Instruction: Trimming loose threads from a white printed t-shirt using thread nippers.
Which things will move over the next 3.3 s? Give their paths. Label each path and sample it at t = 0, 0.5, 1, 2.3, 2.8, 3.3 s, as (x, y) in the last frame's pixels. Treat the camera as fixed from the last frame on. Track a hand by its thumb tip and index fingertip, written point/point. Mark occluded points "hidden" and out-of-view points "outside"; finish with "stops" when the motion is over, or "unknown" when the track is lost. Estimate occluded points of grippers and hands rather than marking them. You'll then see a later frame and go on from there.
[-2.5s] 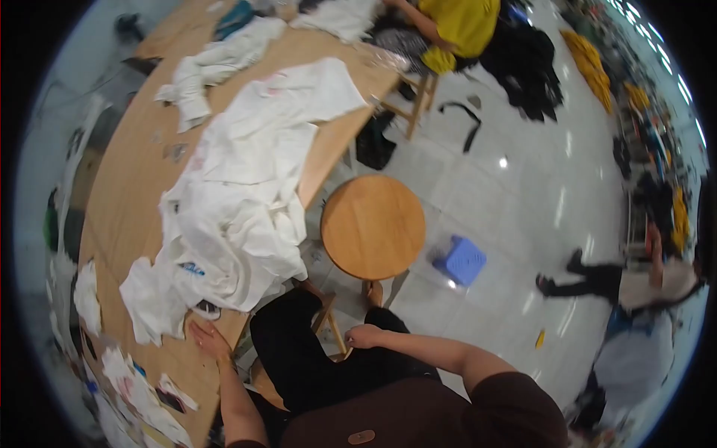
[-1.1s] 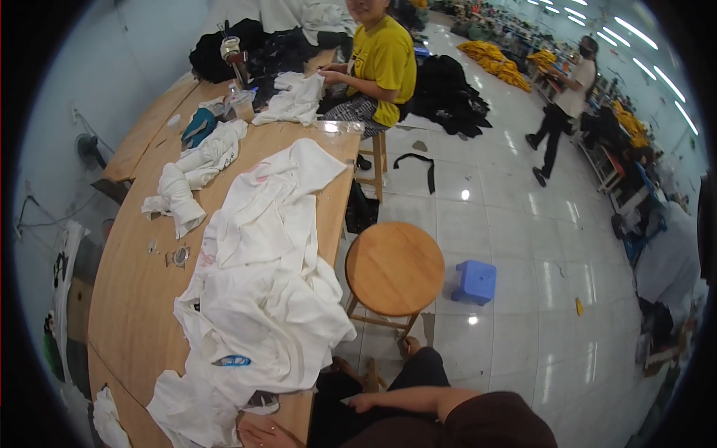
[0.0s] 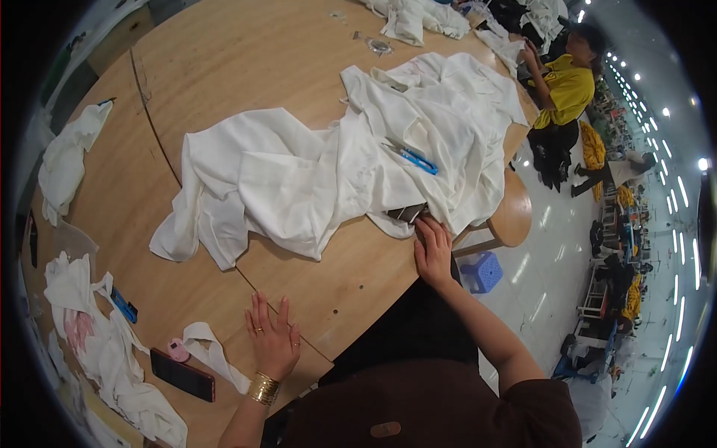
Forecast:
left hand: (295, 327)/(284, 298) (299, 336)/(282, 307) (294, 341)/(277, 309) (379, 251)/(386, 239) (377, 257)/(381, 247) (311, 174)/(311, 154)

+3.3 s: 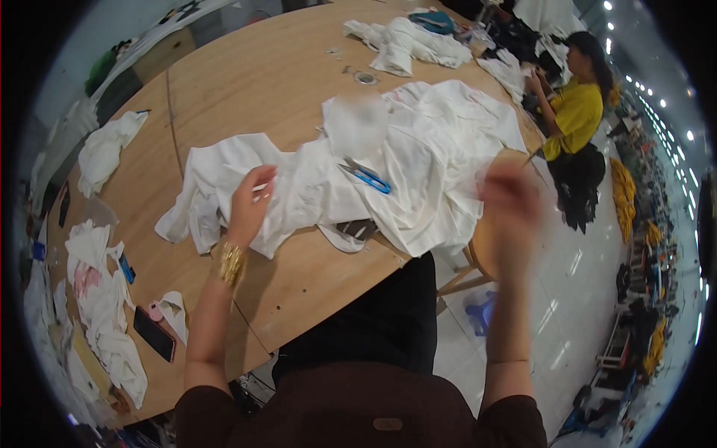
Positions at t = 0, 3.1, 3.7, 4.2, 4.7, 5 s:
white printed t-shirt: (319, 188) (271, 205) (291, 220) (312, 219) (324, 222) (382, 178)
left hand: (276, 183)/(279, 167) (257, 257)/(254, 255) (319, 308)/(324, 298) (286, 247)/(288, 234) (328, 200)/(320, 180) (360, 221)/(329, 169)
right hand: (504, 206)/(507, 195) (471, 222)/(454, 202) (404, 226)/(398, 219) (419, 256)/(422, 249) (355, 194)/(350, 171) (437, 59)/(427, 58)

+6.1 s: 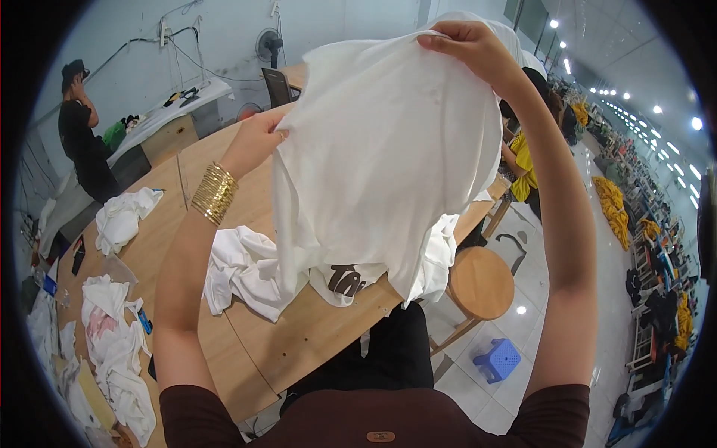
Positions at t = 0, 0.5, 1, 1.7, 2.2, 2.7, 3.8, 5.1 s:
white printed t-shirt: (375, 168) (380, 149) (337, 125) (340, 94) (332, 122) (285, 140) (316, 246) (296, 269)
left hand: (288, 130)/(295, 120) (245, 145)/(251, 140) (187, 55)/(183, 62) (140, 21)/(137, 27) (137, 39)/(134, 47) (151, 77)/(154, 78) (288, 269)/(292, 263) (270, 307)/(268, 286)
right hand: (422, 39)/(422, 43) outside outside unknown

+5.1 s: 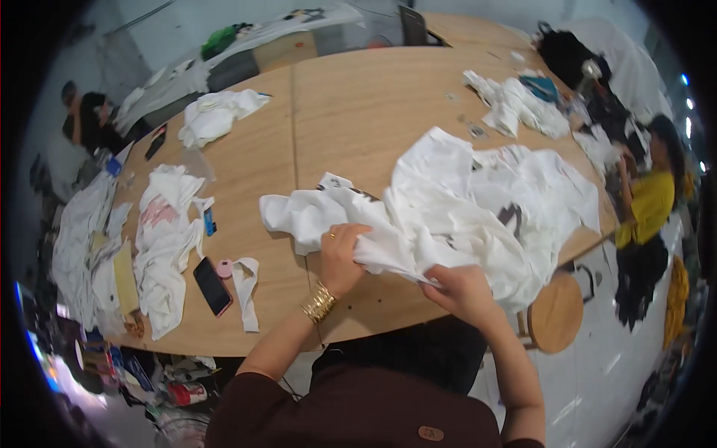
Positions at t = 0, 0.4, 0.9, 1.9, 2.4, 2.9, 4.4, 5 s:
white printed t-shirt: (414, 230) (399, 229) (372, 97) (390, 208) (385, 194) (376, 191) (392, 220) (406, 221)
blue thread nippers: (453, 184) (453, 184) (453, 184) hidden hidden hidden (471, 295) (476, 302)
left hand: (366, 257)/(375, 235) (308, 202)/(321, 198) (198, 46)/(208, 12) (434, 220)/(439, 201) (438, 233)/(447, 207) (428, 216)/(435, 203) (439, 300)/(439, 296) (445, 304)/(439, 293)
right hand: (428, 288)/(433, 281) (523, 222)/(532, 223) (550, 39)/(551, 24) (451, 254)/(450, 237) (440, 208)/(434, 197) (456, 224)/(448, 213) (453, 299)/(459, 308) (454, 306)/(464, 317)

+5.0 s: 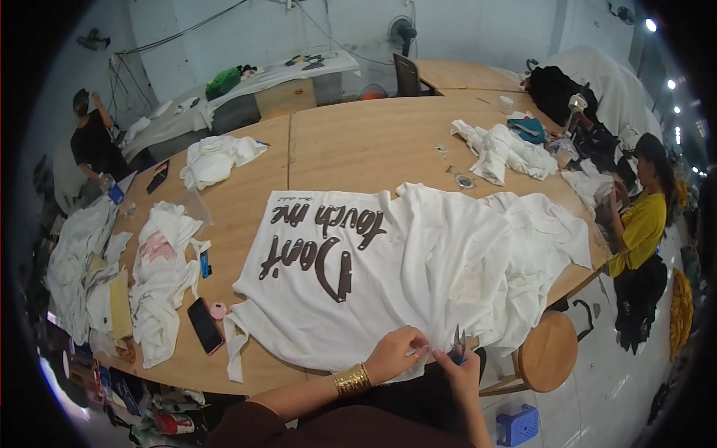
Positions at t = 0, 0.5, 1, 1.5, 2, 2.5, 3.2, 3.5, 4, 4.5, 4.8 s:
white printed t-shirt: (387, 274) (362, 273) (380, 276) (409, 279) stops
blue thread nippers: (457, 348) (448, 345) (475, 341) (473, 353) (443, 374) (435, 373) (434, 381) (433, 377) (431, 371) (439, 363) (433, 369)
right hand: (436, 353)/(446, 364) (429, 344)/(434, 351) (454, 344)/(459, 346) (452, 352)/(453, 360) (440, 375)/(427, 364) (441, 364)/(421, 366) (443, 364)/(424, 383) unknown

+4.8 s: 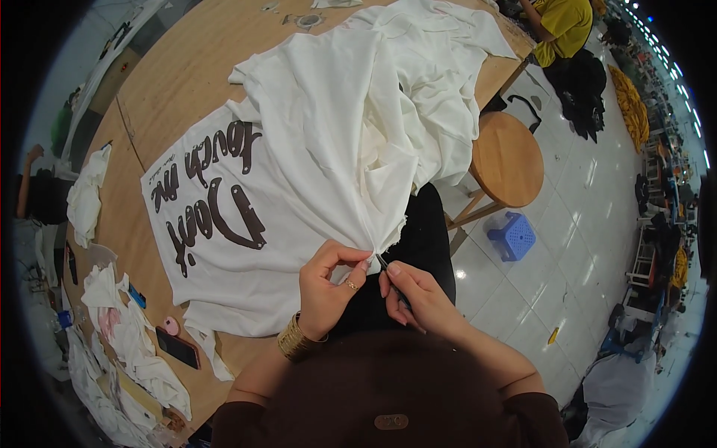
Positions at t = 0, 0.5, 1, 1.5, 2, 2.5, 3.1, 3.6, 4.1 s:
white printed t-shirt: (297, 174) (297, 173) (298, 174) (298, 174) (296, 173) (296, 172) (296, 174) (307, 159) (336, 135)
blue thread nippers: (390, 276) (389, 267) (383, 266) (399, 245) (397, 239) (410, 229) (397, 282) (406, 288) (386, 252)
left hand: (365, 263)/(365, 255) (365, 263)/(366, 254) (361, 261)/(362, 252) (361, 262)/(361, 255) (363, 255)/(357, 247) (368, 254)/(363, 248) (361, 260)/(358, 254) (363, 255)/(361, 249) (351, 247)/(348, 245)
right hand: (395, 263)/(386, 292) (394, 260)/(385, 286) (386, 264)/(374, 283) (397, 244)/(389, 268) (379, 247)/(382, 251) (390, 237)/(392, 243) (400, 263)/(385, 289) (396, 257)/(383, 284) (388, 246)/(378, 274)

